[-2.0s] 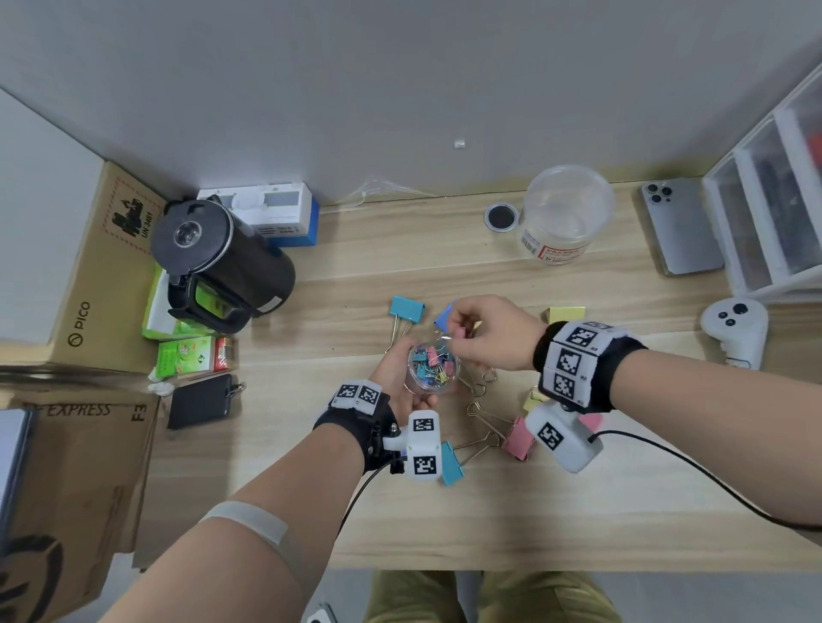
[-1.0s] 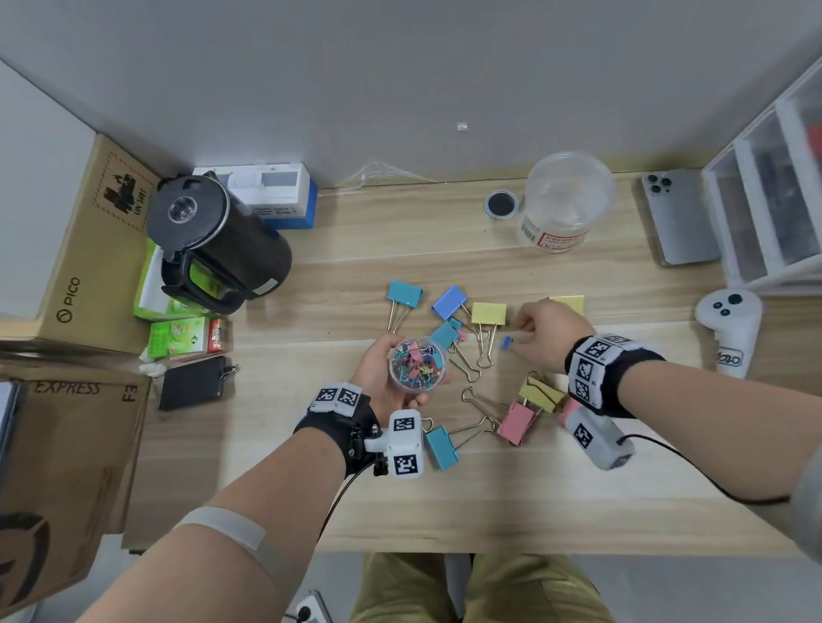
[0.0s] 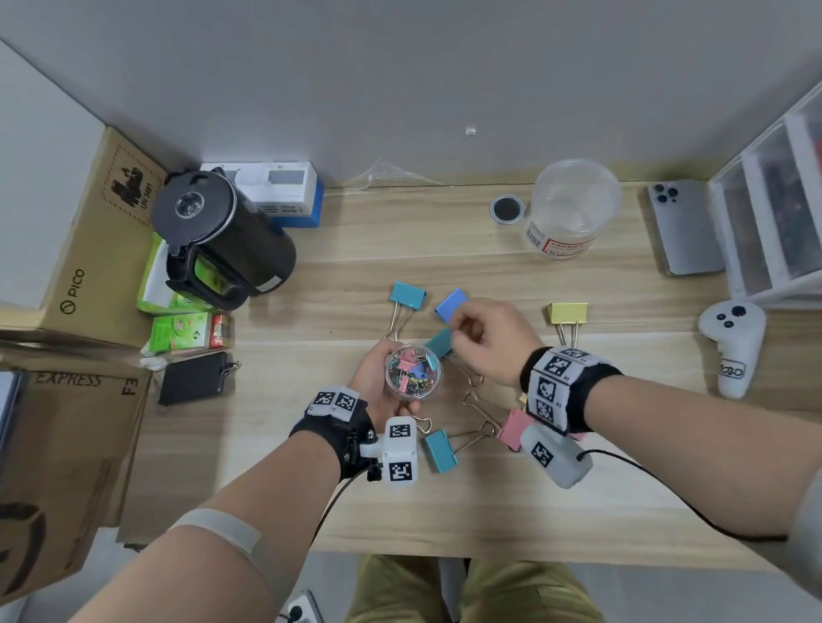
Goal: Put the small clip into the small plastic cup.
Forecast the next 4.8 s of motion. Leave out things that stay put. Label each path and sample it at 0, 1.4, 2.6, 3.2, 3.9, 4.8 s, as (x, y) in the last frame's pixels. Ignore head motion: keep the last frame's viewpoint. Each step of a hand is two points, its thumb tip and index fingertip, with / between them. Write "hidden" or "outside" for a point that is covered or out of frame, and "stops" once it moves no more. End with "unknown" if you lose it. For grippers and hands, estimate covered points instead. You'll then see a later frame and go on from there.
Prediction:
small teal binder clip: hidden (474, 342) (478, 347) (417, 353) (404, 337) hidden
right hand: (456, 336)/(450, 333) (469, 359)/(455, 331) (467, 350)/(473, 343) (411, 366)/(409, 356) (421, 319)/(416, 311) (415, 390)/(402, 347)

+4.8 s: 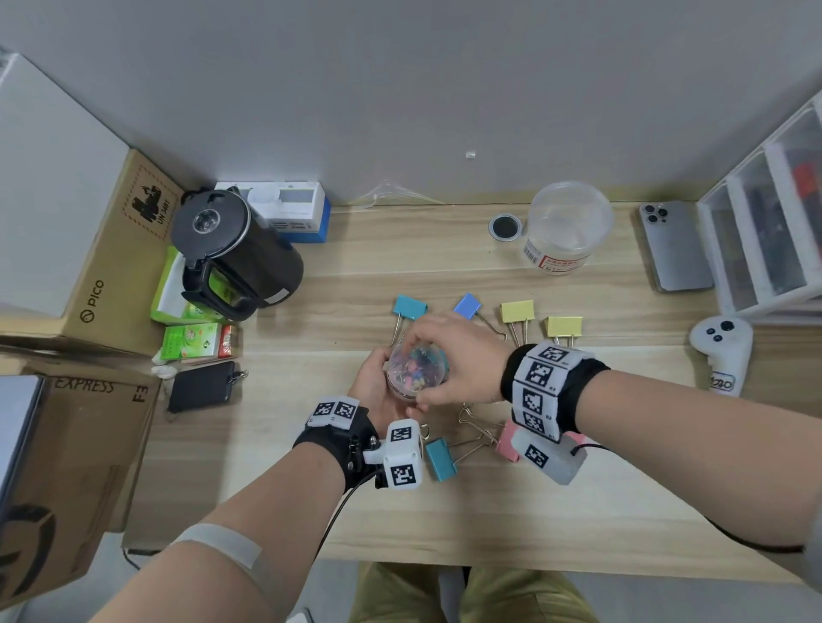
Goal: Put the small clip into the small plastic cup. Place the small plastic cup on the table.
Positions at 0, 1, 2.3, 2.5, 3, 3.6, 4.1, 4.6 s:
small clear plastic cup of clips: (416, 370) (432, 344) (473, 243) stops
left hand: (402, 354)/(428, 374) (437, 329)/(447, 349) (394, 273)/(413, 296) (404, 262)/(422, 288) (407, 79)/(430, 134) unknown
right hand: (416, 397)/(404, 356) (416, 354)/(456, 342) (479, 254)/(484, 233) (499, 253)/(503, 233) (519, 157)/(521, 149) unknown

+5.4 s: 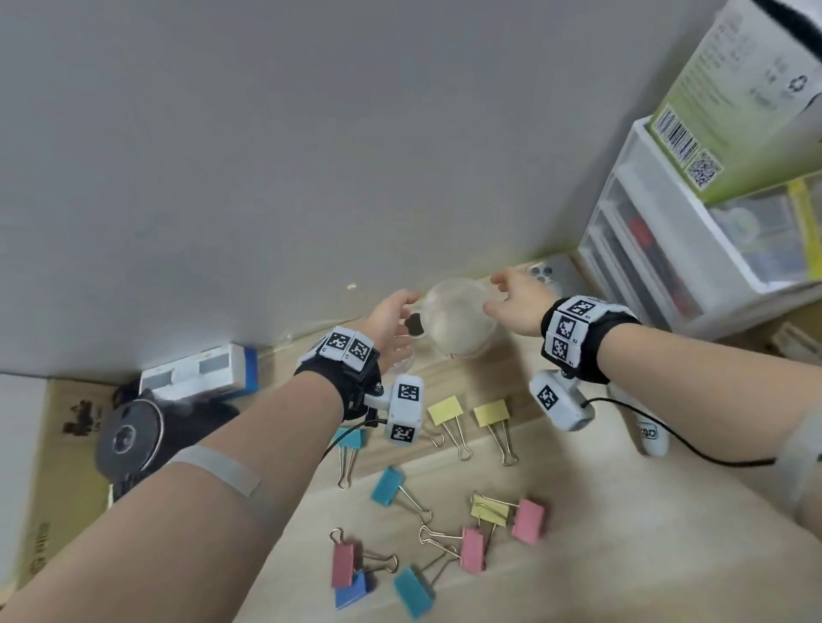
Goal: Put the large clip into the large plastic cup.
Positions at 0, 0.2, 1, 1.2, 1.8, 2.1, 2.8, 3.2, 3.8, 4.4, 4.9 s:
large clear plastic cup with label: (459, 319) (457, 320) (449, 335) (411, 357) (393, 387) (400, 379) (371, 405) (377, 404) (355, 460) (331, 473) (328, 459)
large clear round lid: (459, 312) (459, 313) (450, 305) (422, 330) (411, 365) (426, 367) (468, 352) (474, 360) stops
large yellow binder clip: (444, 410) (444, 410) (444, 410) (444, 410) (444, 410) (444, 410) (444, 410) (444, 410) (444, 410) (434, 408) (336, 440)
large yellow binder clip: (491, 412) (491, 412) (491, 412) (491, 412) (491, 412) (491, 412) (491, 412) (491, 412) (471, 400) (395, 430) (318, 459)
left hand: (421, 300)/(421, 319) (427, 299)/(423, 319) (394, 321)/(401, 339) (368, 333)/(394, 369) (349, 341)/(395, 384) (364, 346)/(395, 383) (334, 372)/(368, 406) (336, 372)/(373, 406) (315, 432)/(350, 466) (283, 455)/(326, 484) (289, 436)/(338, 465)
right hand: (483, 307)/(493, 283) (478, 313)/(488, 288) (412, 342)/(458, 313) (391, 334)/(412, 345) (376, 366)/(401, 357) (424, 418)/(414, 320) (471, 389)/(473, 318) (465, 383)/(492, 374) (462, 417)/(480, 391) (417, 422)/(453, 410) (326, 474)/(326, 437)

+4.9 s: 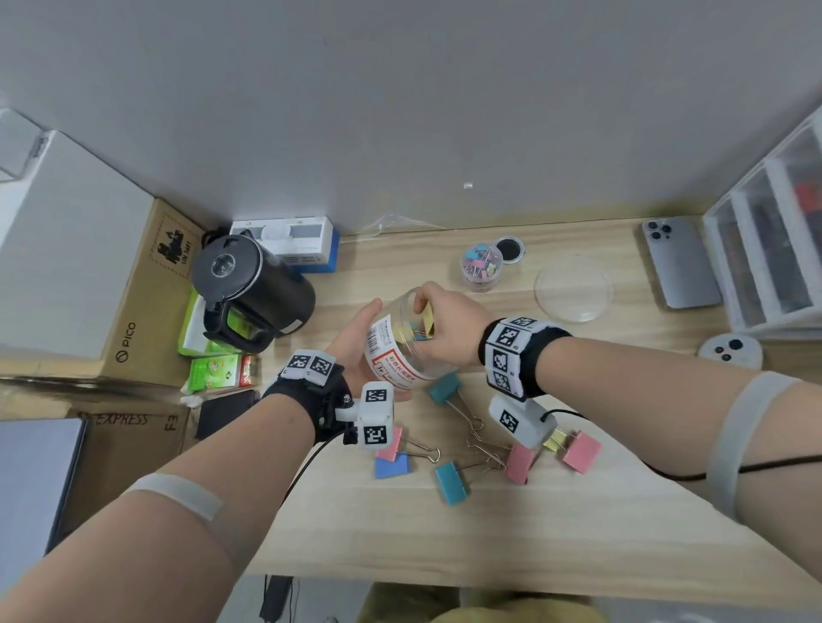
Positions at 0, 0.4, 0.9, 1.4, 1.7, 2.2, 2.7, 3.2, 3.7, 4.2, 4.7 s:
large clear plastic cup with label: (402, 343) (398, 348) (395, 352) (404, 359) (398, 352) (415, 356) (423, 373) (421, 382) (418, 382) (410, 365) (419, 367)
large yellow binder clip: (425, 321) (425, 327) (405, 345) (400, 365) (394, 356) (407, 338) (416, 352) (413, 364) (408, 363) (408, 355) (409, 347)
large yellow binder clip: (405, 333) (404, 338) (399, 352) (403, 361) (406, 366) (410, 375) (416, 392) (414, 402) (409, 402) hidden hidden
large yellow binder clip: (556, 439) (556, 439) (556, 439) (556, 439) (556, 439) (556, 439) (556, 439) (535, 405) (510, 410) stops
large pink binder clip: (582, 451) (582, 451) (582, 451) (582, 451) (582, 451) (582, 451) (582, 451) (569, 421) (501, 364) (413, 369) (411, 383)
left hand: (383, 303)/(417, 346) (381, 308)/(414, 349) (379, 314)/(413, 353) (385, 319)/(417, 361) (381, 311)/(416, 355) (385, 318)/(417, 359) (399, 334)/(425, 374) (396, 342)/(424, 383) (387, 343)/(420, 385) (382, 330)/(424, 354) (384, 333)/(426, 364)
right hand: (412, 346)/(419, 314) (409, 361)/(408, 320) (400, 371)/(391, 328) (417, 391)/(397, 359) (417, 369)/(394, 346) (453, 329)/(444, 330) (552, 453)/(561, 423) (546, 398)/(553, 400) (476, 319)/(491, 340) (411, 348)/(408, 351) (436, 325)/(431, 321)

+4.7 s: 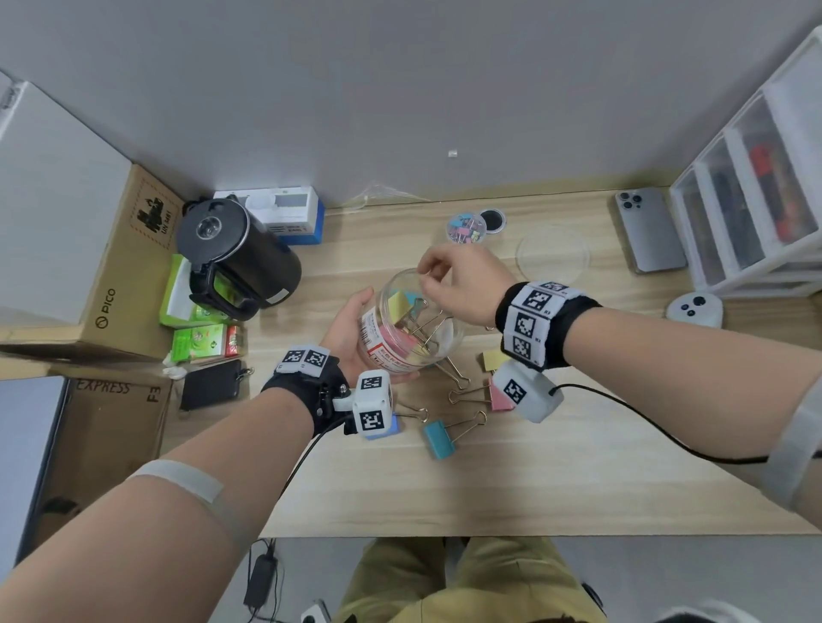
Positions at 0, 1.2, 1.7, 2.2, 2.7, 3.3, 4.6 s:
large clear plastic cup with label: (408, 325) (398, 334) (392, 341) (395, 335) (389, 353) (377, 352) (362, 379)
large yellow binder clip: (398, 306) (386, 313) (378, 322) (379, 316) (373, 336) (359, 336) (342, 365)
large yellow binder clip: (493, 360) (482, 256) (450, 268) (402, 342) (397, 362) (394, 361) (372, 391)
large pink binder clip: (401, 340) (386, 348) (377, 355) (378, 359) (374, 379) (364, 378) hidden
large pink binder clip: (500, 396) (500, 396) (500, 396) (503, 391) (506, 388) (465, 315) (360, 353)
left hand: (374, 291)/(414, 323) (363, 301)/(401, 326) (355, 309)/(392, 339) (362, 304)/(405, 329) (357, 325)/(394, 353) (339, 326)/(377, 349) (336, 348)/(376, 376)
right hand: (426, 277)/(421, 275) (461, 256)/(482, 261) (440, 239)/(464, 267) (398, 291)/(424, 309) (509, 407)/(497, 362) (456, 335)/(457, 313) (487, 325)/(475, 288)

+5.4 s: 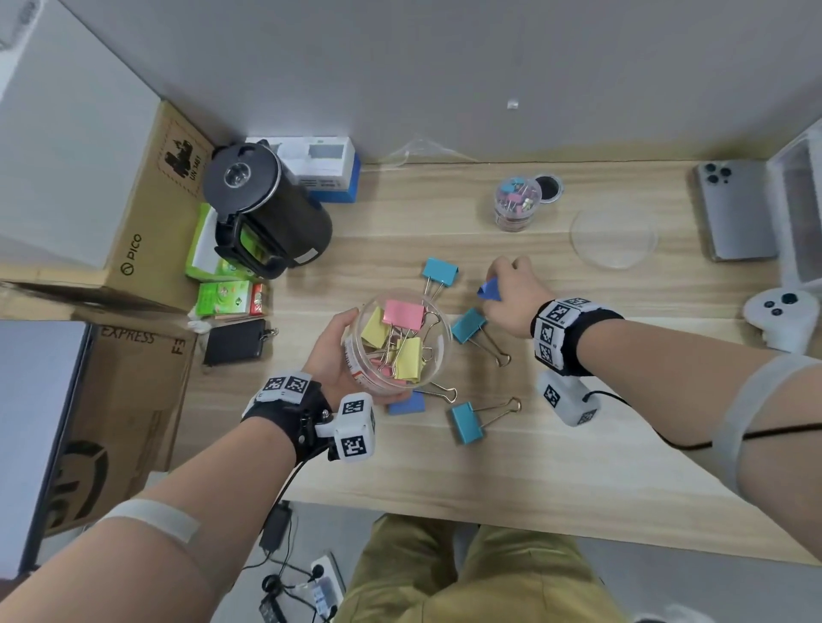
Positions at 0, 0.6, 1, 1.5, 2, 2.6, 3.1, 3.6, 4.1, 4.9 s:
large clear plastic cup with label: (396, 344) (387, 341) (382, 321) (379, 326) (375, 328) (368, 336) (333, 368) (316, 378) (320, 383) (337, 340)
large yellow binder clip: (375, 328) (364, 327) (365, 303) hidden hidden hidden hidden hidden hidden hidden
large yellow binder clip: (407, 358) (398, 352) (402, 335) (408, 343) (397, 343) (385, 342) (351, 375) (337, 384) (338, 389) hidden
large pink binder clip: (403, 313) (383, 313) (371, 285) (378, 286) (368, 297) (358, 309) (314, 347) (293, 360) (298, 365) hidden
large blue binder clip: (489, 289) (473, 295) (404, 281) (395, 290) (372, 333) (359, 355) (320, 391) (304, 404) (306, 408) (336, 361)
large teal binder clip: (467, 325) (462, 297) (388, 287) (369, 310) (359, 296) (344, 323) (309, 358) (293, 368) (295, 372) (314, 323)
large pink binder clip: (403, 384) (403, 384) (403, 384) (403, 384) (403, 384) (403, 384) (402, 379) (405, 365) (407, 386) (356, 311)
large blue binder clip: (406, 403) (406, 403) (406, 403) (406, 403) (406, 403) (406, 403) (406, 403) (413, 403) (401, 396) (330, 320)
left hand: (368, 311)/(408, 339) (358, 311)/(399, 334) (351, 290)/(397, 313) (360, 292)/(401, 312) (364, 294)/(384, 305) (332, 310)/(377, 332) (296, 346)/(343, 364) (276, 358)/(326, 374) (279, 360)/(329, 375) (297, 309)/(342, 322)
right hand: (486, 307)/(492, 284) (449, 309)/(479, 293) (378, 309)/(404, 287) (390, 325)/(395, 274) (385, 355)/(357, 321) (433, 293)/(427, 285) (418, 392)/(408, 361) (428, 373)/(417, 354) (424, 383)/(423, 377) (364, 328)/(367, 311)

